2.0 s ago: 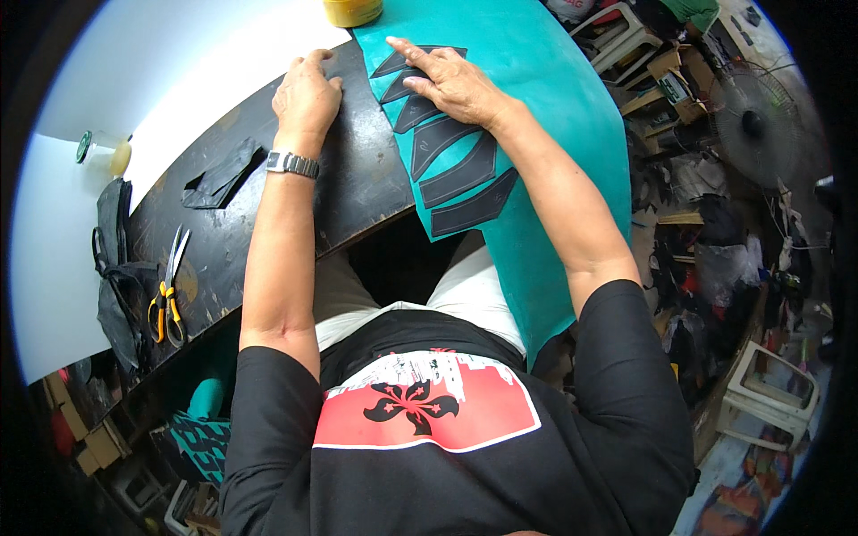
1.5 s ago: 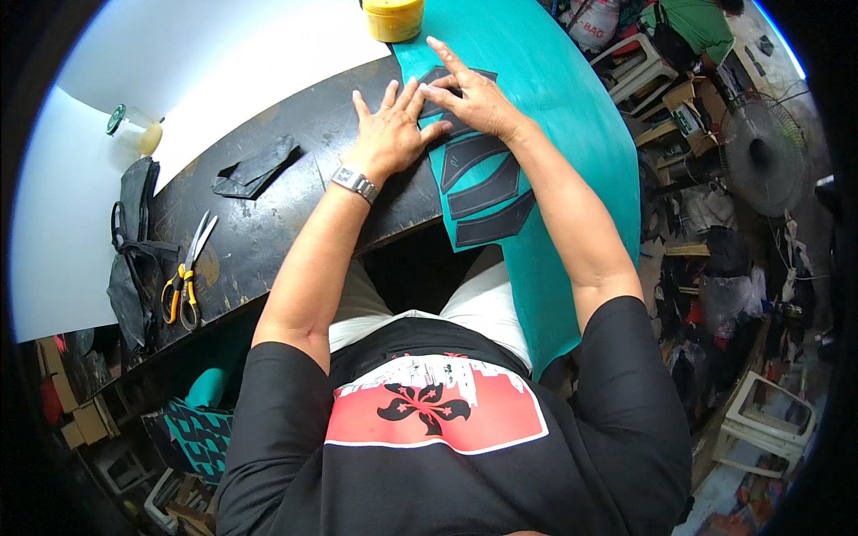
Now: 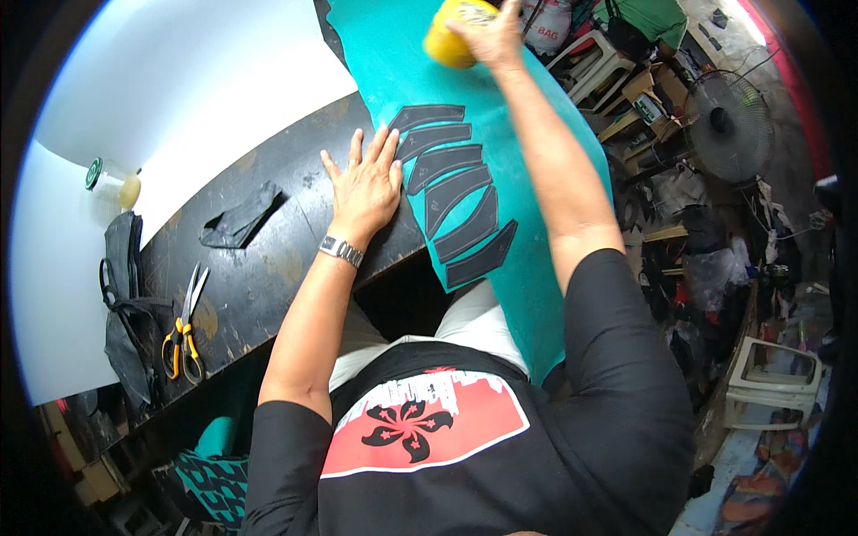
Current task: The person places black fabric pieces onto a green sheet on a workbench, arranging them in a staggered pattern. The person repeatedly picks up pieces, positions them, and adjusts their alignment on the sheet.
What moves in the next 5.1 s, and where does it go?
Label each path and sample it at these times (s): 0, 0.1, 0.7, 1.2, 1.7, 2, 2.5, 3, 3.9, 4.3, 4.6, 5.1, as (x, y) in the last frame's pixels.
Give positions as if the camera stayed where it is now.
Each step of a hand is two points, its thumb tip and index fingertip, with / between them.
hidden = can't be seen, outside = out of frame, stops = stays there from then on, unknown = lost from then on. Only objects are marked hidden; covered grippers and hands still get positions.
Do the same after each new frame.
yellow plastic tub: (459, 33) (491, 52) (507, 74) stops
glass jar with green lid: (114, 184) (114, 184) (114, 184) (114, 184) (117, 184) (154, 124) (432, 15) (436, 25) stops
black fabric piece: hidden hidden hidden hidden hidden hidden hidden hidden hidden (215, 236) (218, 241) (325, 131)
stack of black fabric pieces: (241, 220) (241, 220) (241, 220) (241, 220) (241, 220) (241, 220) (241, 220) (241, 220) (241, 220) (228, 235) (231, 239) (250, 211)
left hand: (395, 165)/(393, 134) (399, 170)/(398, 139) (392, 186)/(392, 148) (120, 207)/(80, 236) (125, 169)/(99, 181) (172, 120)/(143, 113) (444, 13)/outside (434, 55)/(394, 2) (174, 234)/(173, 232) (241, 251)/(235, 236) (238, 245)/(236, 235) (255, 177)/(241, 153)
right hand: (451, 22)/outside (474, 41)/(535, 1) (462, 96)/(509, 32) (432, 149)/(450, 76) (463, 214)/(492, 131) (471, 214)/(509, 130) (503, 171)/(577, 103) (498, 90)/(568, 52) (326, 163)/(297, 109) (249, 210)/(200, 202) (248, 220)/(198, 219) (335, 109)/(306, 62)

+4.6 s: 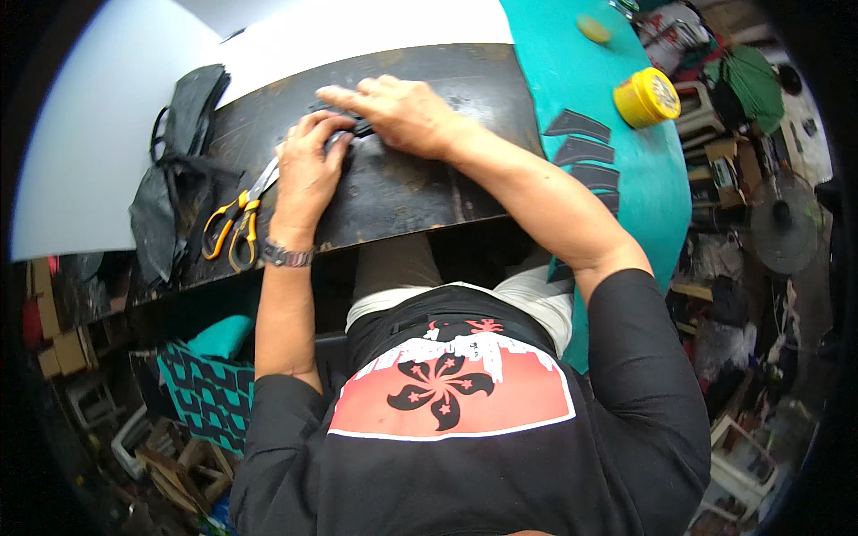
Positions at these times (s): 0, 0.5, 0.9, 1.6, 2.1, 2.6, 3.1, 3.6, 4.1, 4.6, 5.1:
black fabric piece: (351, 118) (523, 66) (572, 88) (568, 97) (567, 99) (570, 98) (561, 96) (577, 101) stops
black fabric piece: hidden hidden hidden hidden hidden hidden hidden hidden hidden (347, 115) (509, 47)
stack of black fabric pieces: (346, 126) (414, 101) (414, 101) (414, 101) (414, 101) (414, 101) (414, 101) (414, 101) (414, 101) (346, 126) (398, 104)
left hand: (347, 136)/(348, 125) (424, 72)/(411, 44) (535, 84)/(529, 83) (533, 95)/(526, 77) (531, 98)/(522, 81) (536, 101)/(525, 83) (530, 100)/(517, 81) (525, 102)/(553, 96) (385, 92)/(394, 65) (358, 147)/(354, 129) (424, 84)/(408, 62)
right hand: (369, 115)/(320, 90) (518, 51)/outside (574, 90)/(571, 49) (574, 99)/(585, 64) (575, 102)/(585, 63) (577, 100)/(578, 61) (566, 105)/(558, 68) (590, 110)/(594, 72) (499, 97)/(505, 38) (367, 109)/(327, 74) (513, 41)/outside

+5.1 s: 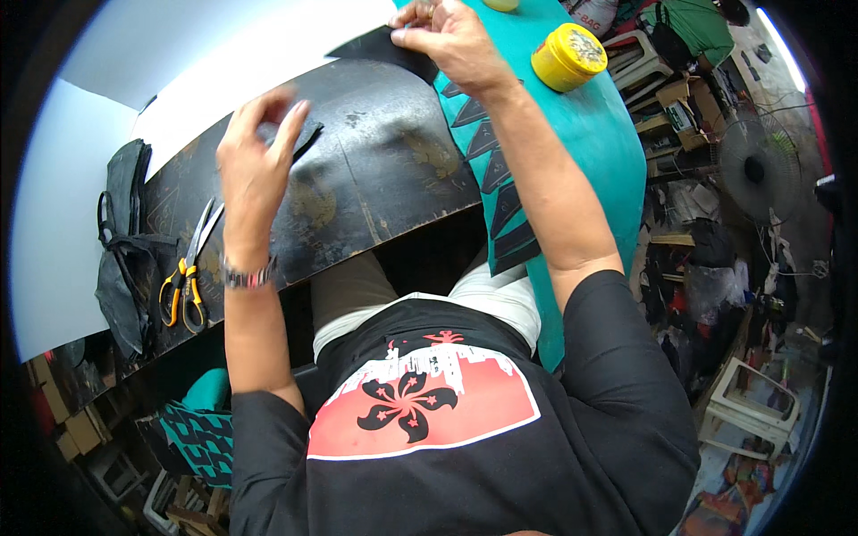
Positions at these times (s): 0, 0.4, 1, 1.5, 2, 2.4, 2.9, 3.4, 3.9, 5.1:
black fabric piece: (382, 48) (468, 54) stops
black fabric piece: hidden hidden hidden hidden hidden hidden (273, 156) (274, 110) (327, 101) (455, 24)
stack of black fabric pieces: (303, 139) (303, 139) (303, 139) (303, 139) (303, 139) (303, 139) (303, 139) (281, 139) (270, 142) (263, 141)
left hand: (308, 114)/(292, 96) (444, 59)/(435, 56) (430, 65)/(421, 41) (430, 69)/(422, 43) (427, 65)/(435, 39) (450, 94)/(444, 62) (258, 150)/(248, 126) (301, 166)/(283, 141) (294, 157)/(282, 142) (424, 42)/(423, 40)
right hand: (393, 39)/outside (477, 60)/(472, 5) (482, 57)/(491, 10) (483, 58)/(491, 8) (478, 46)/(487, 2) (457, 73)/(489, 36) (303, 139)/(250, 108) (300, 88)/(291, 35) (356, 80)/(353, 33) (485, 26)/outside

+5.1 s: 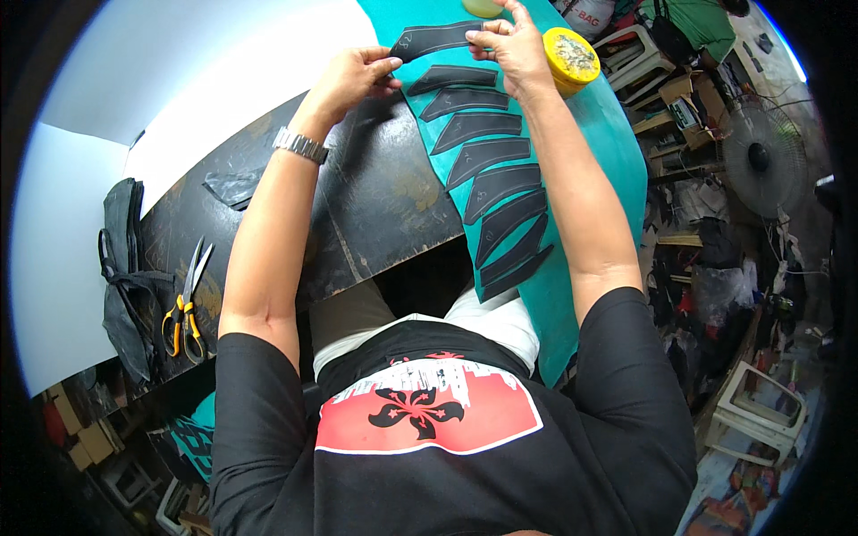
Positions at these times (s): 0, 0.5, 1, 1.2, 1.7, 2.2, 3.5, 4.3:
black fabric piece: hidden hidden hidden hidden hidden hidden (241, 194) (316, 53)
left hand: (401, 61)/(401, 58) (402, 63)/(395, 45) (403, 63)/(393, 50) (402, 64)/(392, 51) (403, 63)/(392, 51) (421, 88)/(420, 57) (243, 200)/(236, 177) (241, 159)/(211, 118)
right hand: (466, 37)/outside (473, 51)/(491, 20) (470, 51)/(488, 22) (472, 52)/(486, 23) (480, 53)/(485, 19) (416, 78)/(417, 38) (276, 174)/(219, 152) (347, 42)/outside

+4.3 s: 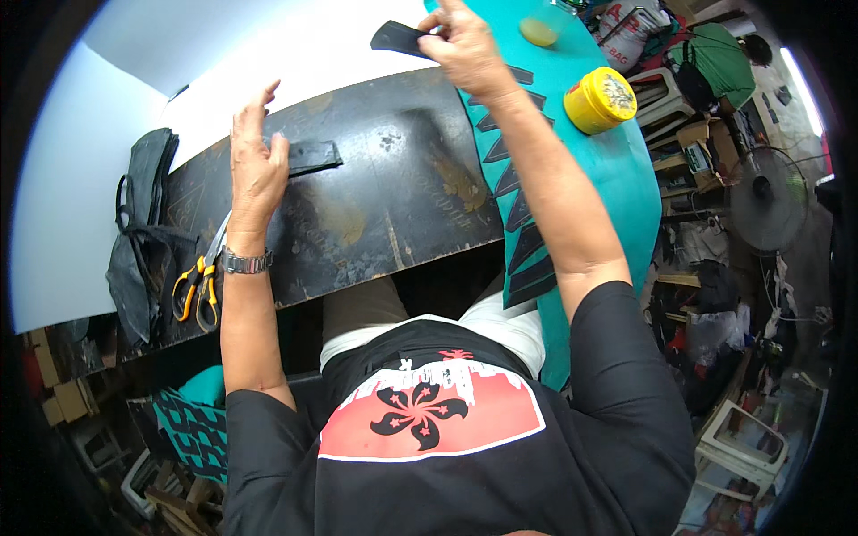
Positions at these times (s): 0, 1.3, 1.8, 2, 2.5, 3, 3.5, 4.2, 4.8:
yellow plastic tub: (599, 100) (599, 100) (599, 100) (599, 100) (599, 100) (599, 100) (599, 100) (594, 94) (576, 103)
large green sheet: (570, 141) (570, 141) (570, 141) (570, 141) (570, 141) (570, 141) (570, 141) (570, 141) (594, 181)
black fabric piece: (405, 39) (484, 43) (482, 43) (479, 42) (512, 61) stops
left hand: (296, 125)/(275, 77) (450, 51)/(441, 44) (453, 53)/(442, 49) (452, 55)/(439, 46) (459, 89)/(449, 62) (462, 95)/(448, 59) (451, 74)/(442, 55) (477, 159)/(488, 112) (503, 263)/(547, 261)
right hand: (424, 37)/outside (487, 46)/(492, 10) (489, 46)/(489, 12) (488, 41)/(491, 8) (458, 43)/(481, 1) (469, 50)/(500, 30) (440, 51)/(471, 27) (587, 80)/(657, 61) (578, 81)/(631, 51)

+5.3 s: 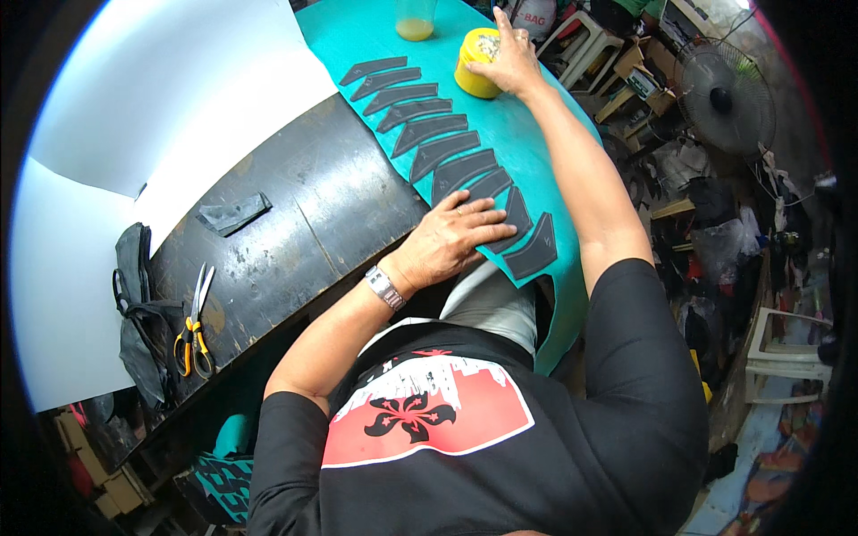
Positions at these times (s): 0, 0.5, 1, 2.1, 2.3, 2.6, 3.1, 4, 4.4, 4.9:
yellow plastic tub: (480, 63) (501, 82) (517, 109) (528, 118) (529, 120) (530, 121) (525, 118) (520, 101) stops
glass jar with green lid: (416, 17) (416, 17) (416, 17) (416, 17) (416, 17) (416, 17) (416, 17) (432, 58) (422, 56) (295, 130)
large green sheet: (489, 127) (499, 143) (516, 170) (494, 155) stops
left hand: (474, 252)/(516, 227) (508, 286)/(546, 260) (529, 332)/(562, 302) (360, 125)/(363, 113) (361, 136)/(367, 124) (362, 138)/(355, 106) (422, 63)/(400, 34) (406, 42)/(397, 43) (338, 289)/(333, 291) (285, 352)/(263, 320)
right hand: (467, 65)/(502, 10) (488, 90)/(515, 26) (507, 119)/(533, 50) (526, 132)/(543, 60) (527, 136)/(542, 60) (529, 136)/(546, 63) (511, 129)/(546, 60) (416, 54)/outside (406, 55)/outside (266, 155)/(221, 53)

